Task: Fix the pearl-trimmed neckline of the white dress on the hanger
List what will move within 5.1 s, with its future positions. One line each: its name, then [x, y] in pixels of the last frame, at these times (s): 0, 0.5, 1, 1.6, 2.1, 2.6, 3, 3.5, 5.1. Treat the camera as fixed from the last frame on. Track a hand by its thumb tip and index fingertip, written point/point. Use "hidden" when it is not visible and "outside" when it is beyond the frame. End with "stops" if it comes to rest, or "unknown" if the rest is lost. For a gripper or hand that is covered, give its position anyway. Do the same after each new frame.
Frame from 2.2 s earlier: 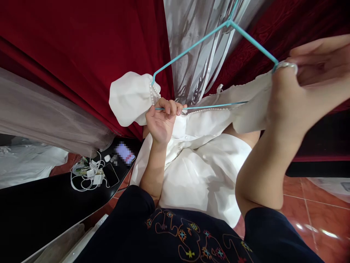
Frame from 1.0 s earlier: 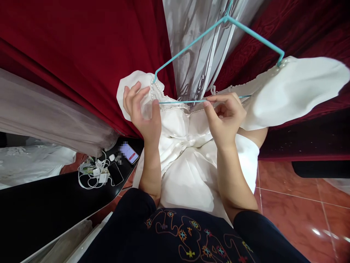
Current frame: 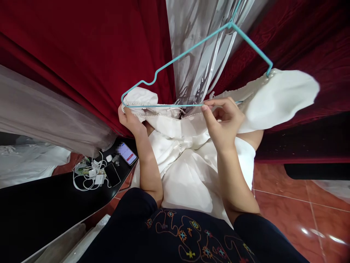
turquoise hanger: [218, 68] [215, 69] [211, 68] [212, 68] [209, 66] [215, 67] [220, 69] [223, 70] [225, 68]
white pearl-trimmed dress: [191, 148] [192, 149] [191, 149] [194, 151] [195, 149] [197, 151] [196, 152] [196, 152] [198, 149]
left hand: [117, 104]/[126, 101] [183, 108]/[176, 93] [180, 103]/[183, 102] [177, 102]/[180, 102] [174, 103]/[177, 103] [180, 101]/[183, 103] [178, 110]/[175, 104] [123, 98]/[118, 99] [167, 93]/[176, 108]
right hand: [204, 106]/[204, 105] [202, 105]/[202, 106] [239, 104]/[251, 89] [290, 86]/[283, 77] [282, 98]/[276, 92] [227, 115]/[224, 105] [223, 112]/[217, 106] [224, 106]/[219, 108] [309, 105]/[333, 113]

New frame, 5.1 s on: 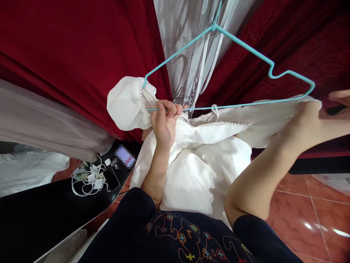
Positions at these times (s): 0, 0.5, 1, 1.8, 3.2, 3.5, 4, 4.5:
turquoise hanger: [211, 72] [209, 71] [206, 73] [207, 72] [203, 71] [203, 71] [200, 71] [204, 71]
left hand: [157, 97]/[168, 111] [159, 99]/[168, 111] [159, 99]/[170, 111] [156, 97]/[140, 84] [181, 109]/[185, 109] [179, 110]/[183, 111] [177, 110]/[181, 112] [180, 109]/[183, 109]
right hand: [296, 103]/[318, 110] [284, 70]/[286, 66] [202, 110]/[200, 108] [205, 111]/[201, 109] [206, 107]/[201, 106] [238, 96]/[264, 76] [305, 65]/[293, 62] [239, 117]/[235, 115]

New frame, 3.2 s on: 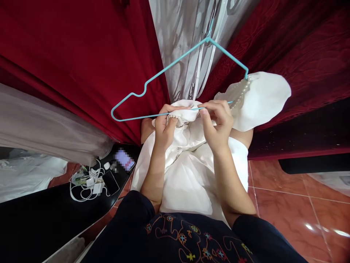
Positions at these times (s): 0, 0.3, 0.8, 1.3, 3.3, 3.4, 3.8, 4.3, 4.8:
turquoise hanger: [200, 77] [199, 77] [197, 77] [200, 76] [211, 76] [212, 76] [206, 76] [200, 77] [197, 77]
right hand: [203, 109]/[199, 108] [232, 99]/[254, 81] [291, 71]/[281, 69] [234, 118]/[230, 117] [213, 109]/[208, 107] [212, 109]/[207, 107] [211, 114]/[211, 105] [304, 89]/[315, 85] [281, 68]/[287, 66]

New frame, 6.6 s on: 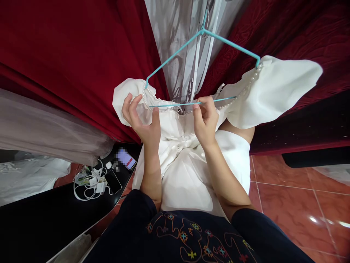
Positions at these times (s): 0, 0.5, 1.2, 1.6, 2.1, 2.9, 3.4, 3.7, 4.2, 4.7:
turquoise hanger: [202, 70] [209, 70] [201, 72] [202, 70] [197, 71] [202, 71] [206, 72] stops
left hand: [157, 107]/[143, 98] [152, 84]/[148, 81] [167, 115]/[165, 112] [177, 109]/[179, 108] [169, 110]/[172, 112] [173, 111]/[173, 112] [142, 112]/[141, 108] [114, 107]/[109, 106] [129, 87]/[130, 85] [142, 92]/[139, 84]
right hand: [195, 105]/[194, 107] [198, 103]/[202, 109] [191, 105]/[196, 109] [195, 103]/[198, 102] [250, 78]/[248, 65] [210, 119]/[210, 105] [209, 110]/[203, 105] [206, 108]/[201, 103] stops

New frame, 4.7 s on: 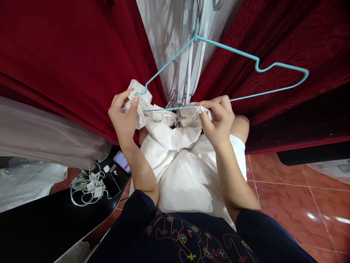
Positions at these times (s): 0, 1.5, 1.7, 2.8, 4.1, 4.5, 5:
turquoise hanger: [201, 75] [199, 75] [192, 75] [186, 75] [192, 75] [196, 76] [198, 76]
left hand: [138, 95]/[135, 88] [154, 103]/[166, 111] [149, 101]/[157, 115] [144, 99]/[154, 114] [140, 107]/[131, 101] [126, 100]/[123, 90] [115, 105]/[115, 102]

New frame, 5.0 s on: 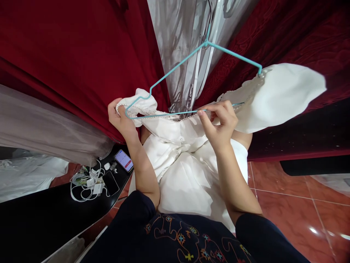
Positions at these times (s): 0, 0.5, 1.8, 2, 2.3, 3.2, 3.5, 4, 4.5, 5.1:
turquoise hanger: [205, 80] [197, 80] [197, 79] [198, 80] [200, 79] [210, 79] [210, 80] [209, 78] [206, 78] [200, 80]
left hand: [121, 104]/[121, 101] [174, 118]/[176, 112] [166, 114]/[173, 116] [168, 112]/[175, 115] [166, 113]/[175, 113] [128, 110]/[127, 110] [139, 94]/[140, 94] [159, 83]/[153, 83] [163, 104]/[174, 104] [146, 101]/[155, 120]
right hand: [198, 112]/[199, 111] [192, 112]/[193, 111] [293, 96]/[284, 95] [220, 119]/[217, 118] [206, 117]/[201, 110] [208, 112]/[206, 109] [208, 114]/[205, 110] [204, 115]/[201, 109] [200, 117]/[199, 109] [250, 116]/[264, 114]

